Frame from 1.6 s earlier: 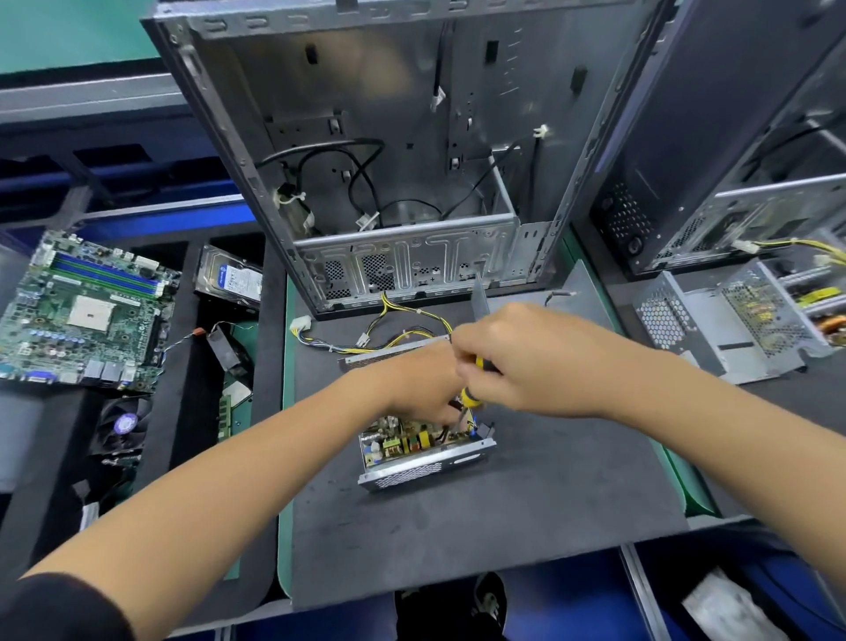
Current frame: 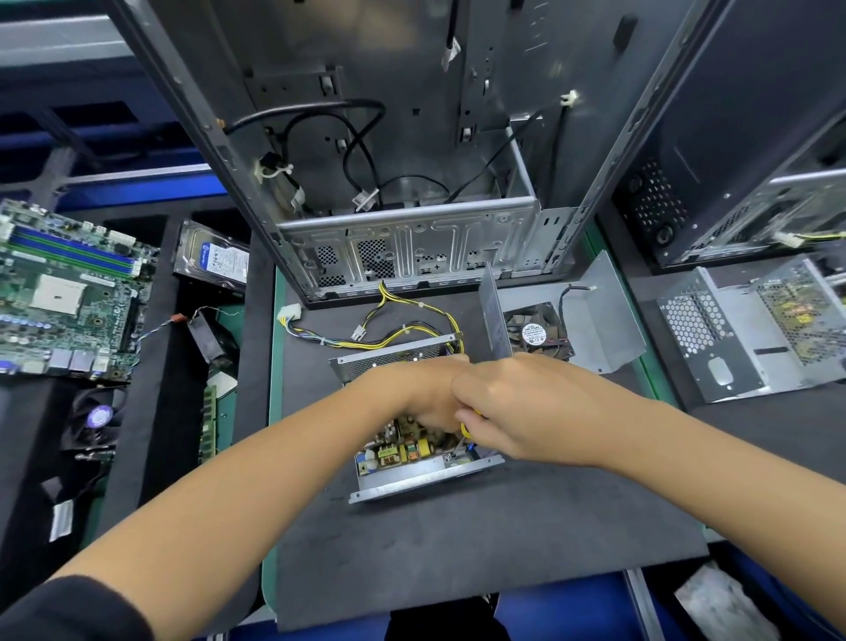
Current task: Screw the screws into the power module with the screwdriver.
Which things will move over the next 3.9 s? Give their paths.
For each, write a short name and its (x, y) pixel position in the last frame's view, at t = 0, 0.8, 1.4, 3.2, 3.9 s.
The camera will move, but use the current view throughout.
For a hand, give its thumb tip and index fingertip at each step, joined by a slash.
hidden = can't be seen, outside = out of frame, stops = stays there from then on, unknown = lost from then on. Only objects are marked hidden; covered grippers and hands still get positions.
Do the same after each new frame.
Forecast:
yellow and black screwdriver: (465, 428) (474, 430) (470, 428) (455, 443) (458, 435)
left hand: (467, 418)/(473, 406) (463, 394)/(458, 403) (458, 395)/(454, 398) unknown
right hand: (455, 406)/(477, 405) (463, 409)/(489, 405) (458, 407)/(482, 404) (478, 447)/(470, 436) (452, 424)/(465, 412)

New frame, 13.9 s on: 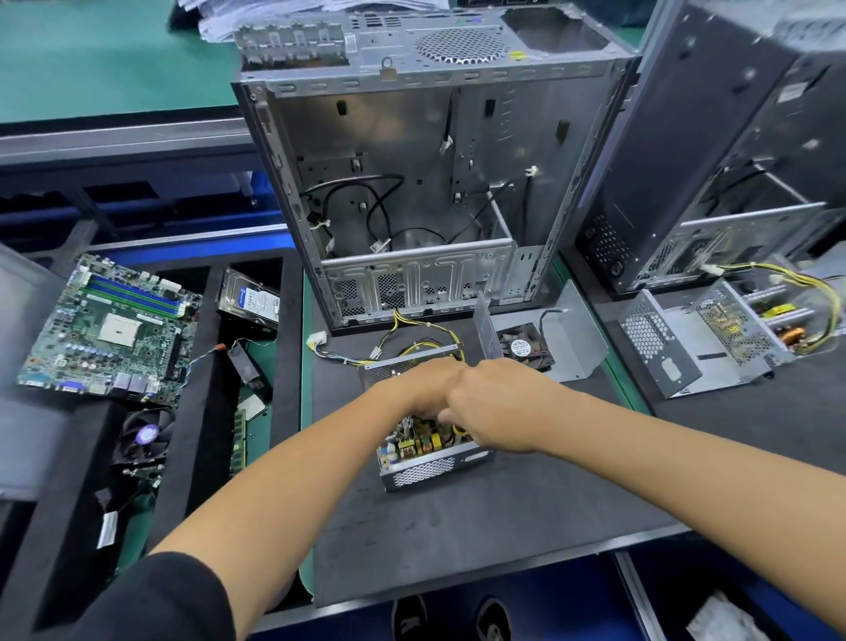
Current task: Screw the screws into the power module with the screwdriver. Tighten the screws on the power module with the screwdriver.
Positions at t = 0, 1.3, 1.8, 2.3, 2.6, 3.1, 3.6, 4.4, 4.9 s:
yellow and black screwdriver: hidden (458, 422) (455, 322) (501, 342) (501, 348) (502, 353) (415, 303) (221, 409) (229, 405)

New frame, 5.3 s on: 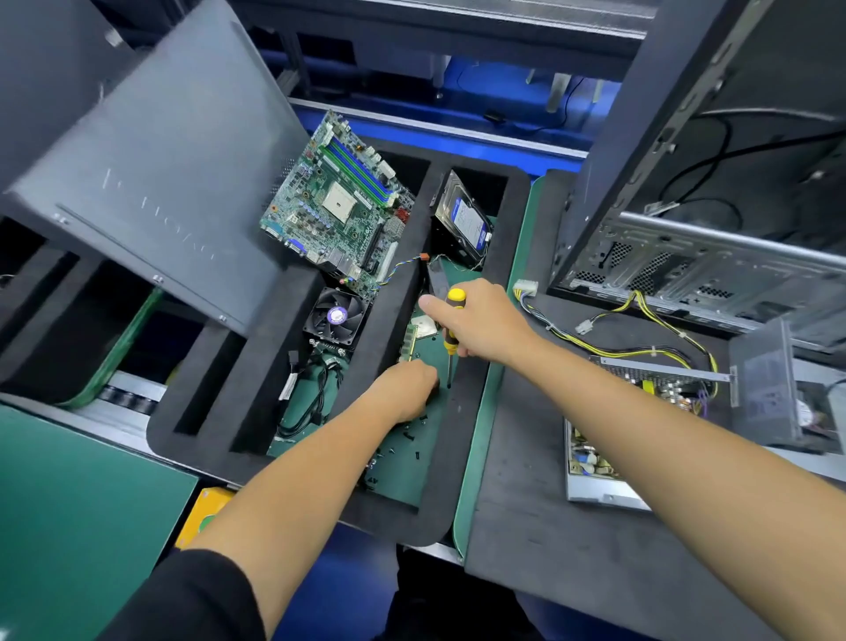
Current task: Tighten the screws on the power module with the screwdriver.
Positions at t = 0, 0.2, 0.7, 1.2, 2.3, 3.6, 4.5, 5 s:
yellow and black screwdriver: (451, 341) (454, 340) (480, 309) (592, 302) (631, 351) (617, 359) stops
small screw: hidden hidden hidden (551, 352) (579, 381) (568, 385) stops
left hand: (411, 390)/(416, 392) (411, 393)/(415, 395) (438, 370)/(444, 368) (546, 366)/(539, 357) (581, 387)/(582, 364) (563, 390)/(560, 379) stops
right hand: (425, 297)/(454, 322) (427, 296)/(457, 320) (458, 261)/(486, 293) (592, 263)/(603, 277) (624, 326)/(643, 328) (617, 353)/(624, 350) (619, 347)/(615, 350) (622, 348)/(621, 355)

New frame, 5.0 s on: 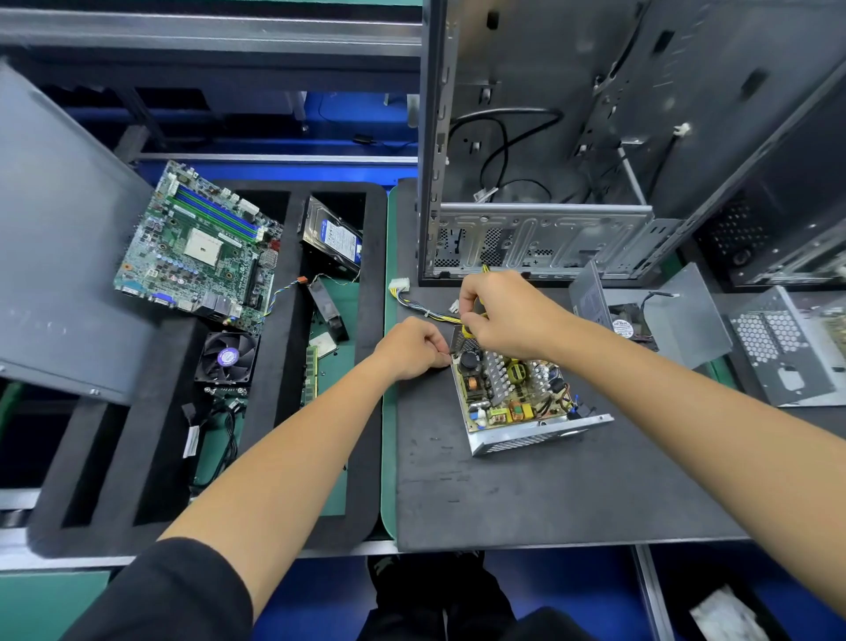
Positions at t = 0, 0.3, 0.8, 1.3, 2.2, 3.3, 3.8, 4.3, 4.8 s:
left hand: (449, 361)/(445, 355) (448, 362)/(445, 356) (452, 380)/(442, 355) (460, 375)/(443, 353) (453, 369)/(447, 354) (441, 364)/(445, 355) stops
right hand: (470, 312)/(469, 317) (451, 309)/(465, 304) (467, 326)/(472, 320) (458, 326)/(476, 323) (463, 333)/(462, 317) (487, 322)/(476, 311) (472, 331)/(473, 308) (456, 315)/(467, 303) (452, 311)/(470, 302)

